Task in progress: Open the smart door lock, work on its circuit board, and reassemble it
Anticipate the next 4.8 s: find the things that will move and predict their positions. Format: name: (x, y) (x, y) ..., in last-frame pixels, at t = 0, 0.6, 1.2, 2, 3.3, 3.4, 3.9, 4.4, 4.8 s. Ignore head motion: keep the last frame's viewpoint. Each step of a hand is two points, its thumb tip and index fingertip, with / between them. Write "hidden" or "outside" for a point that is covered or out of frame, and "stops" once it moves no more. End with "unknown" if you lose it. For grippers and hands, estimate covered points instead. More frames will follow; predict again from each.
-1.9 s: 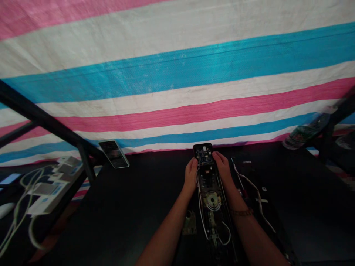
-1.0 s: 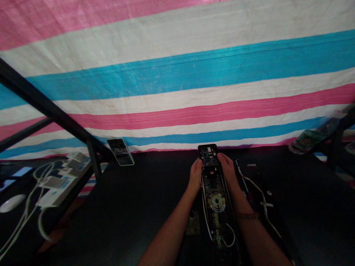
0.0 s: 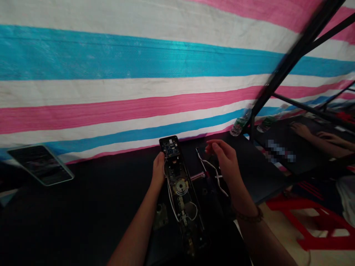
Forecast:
small brass plate: (161, 215) (161, 215) (164, 213) (161, 208) (183, 192) stops
left hand: (163, 152)/(169, 158) (148, 182)/(147, 180) (161, 211)/(161, 204) (160, 206)/(155, 202) (180, 190)/(180, 184) (180, 190)/(180, 184) (142, 195)/(140, 192) (149, 190)/(149, 188) (152, 190)/(150, 186)
right hand: (212, 144)/(207, 144) (200, 181)/(196, 180) (179, 190)/(175, 188) (181, 189)/(178, 186) (201, 186)/(195, 182) (202, 186)/(196, 182) (206, 182)/(203, 174) (210, 180)/(205, 171) (211, 175)/(209, 170)

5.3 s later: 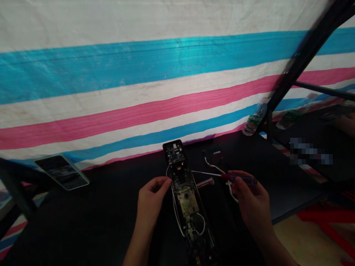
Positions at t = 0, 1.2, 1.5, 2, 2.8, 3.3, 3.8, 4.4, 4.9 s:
smart door lock body: (187, 197) (187, 197) (187, 197) (187, 197) (189, 206) stops
red and blue screwdriver: (226, 176) (217, 183) (212, 190) (209, 194) hidden hidden hidden hidden hidden
left hand: (173, 179)/(170, 179) (173, 167)/(172, 168) (177, 181)/(175, 180) (174, 181)/(175, 180) (180, 199)/(170, 187) (178, 202)/(168, 190) (179, 202)/(170, 192) stops
right hand: (237, 179)/(234, 174) (222, 192)/(220, 184) (213, 191)/(210, 184) (206, 192)/(201, 187) (177, 180)/(174, 183) (180, 182)/(176, 185) (180, 183)/(177, 185) (182, 183)/(177, 177) (181, 182)/(176, 173)

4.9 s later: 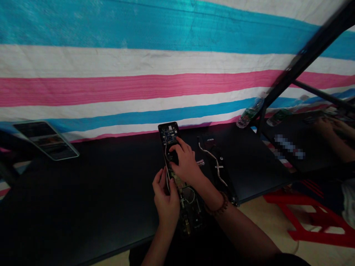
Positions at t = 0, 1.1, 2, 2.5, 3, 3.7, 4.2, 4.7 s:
smart door lock body: (179, 183) (180, 178) (180, 178) (180, 176) stops
left hand: (172, 179)/(162, 171) (167, 171)/(157, 166) (169, 165)/(169, 163) (172, 180)/(166, 169) (171, 183)/(166, 171) (170, 183)/(166, 172) (172, 185)/(166, 172) (167, 186)/(161, 173)
right hand: (174, 161)/(170, 153) (174, 149)/(166, 142) (169, 146)/(164, 145) (166, 142)/(165, 143) (166, 144)/(165, 147) (165, 144)/(164, 146) (166, 145)/(164, 146) (180, 141)/(174, 139)

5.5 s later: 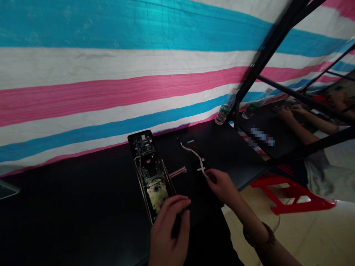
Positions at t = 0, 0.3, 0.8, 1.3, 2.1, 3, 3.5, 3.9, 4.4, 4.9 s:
white wrapped cable: (201, 163) (182, 193) (96, 204) (125, 211) (126, 197) (152, 208) (184, 194) (195, 176) (184, 184) (180, 184)
black lock back plate: (200, 171) (200, 171) (204, 175) (192, 181) (161, 197) (201, 179) (197, 161) stops
left hand: (184, 210)/(189, 204) (174, 180)/(177, 173) (105, 205)/(92, 199) (136, 211)/(131, 202) (135, 196)/(139, 186) (155, 220)/(151, 202) unknown
right hand: (208, 178)/(203, 176) (198, 235)/(192, 225) (213, 196)/(208, 184) unknown

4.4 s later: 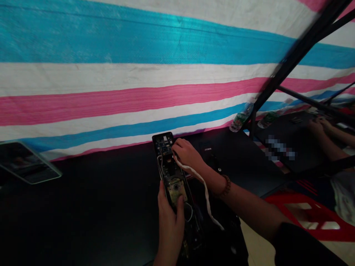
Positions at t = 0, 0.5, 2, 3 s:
black lock back plate: (214, 164) (214, 164) (217, 183) (223, 185)
left hand: (178, 196)/(161, 182) (178, 200)/(165, 185) (216, 211)/(214, 196) (219, 210)/(213, 196)
right hand: (175, 153)/(172, 154) (176, 155)/(172, 157) (232, 208)/(232, 193) (237, 221)/(233, 216)

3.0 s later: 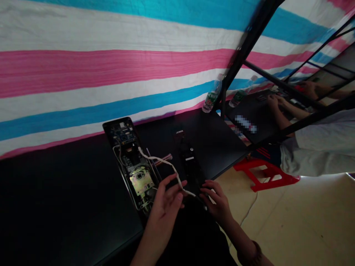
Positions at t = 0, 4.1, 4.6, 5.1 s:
white wrapped cable: (172, 167) hidden (145, 197) (143, 201)
black lock back plate: (191, 166) (145, 183) (144, 181) (141, 184)
right hand: (203, 195)/(200, 191) (165, 210)/(163, 216) (166, 208)/(159, 208) (164, 210)/(159, 201)

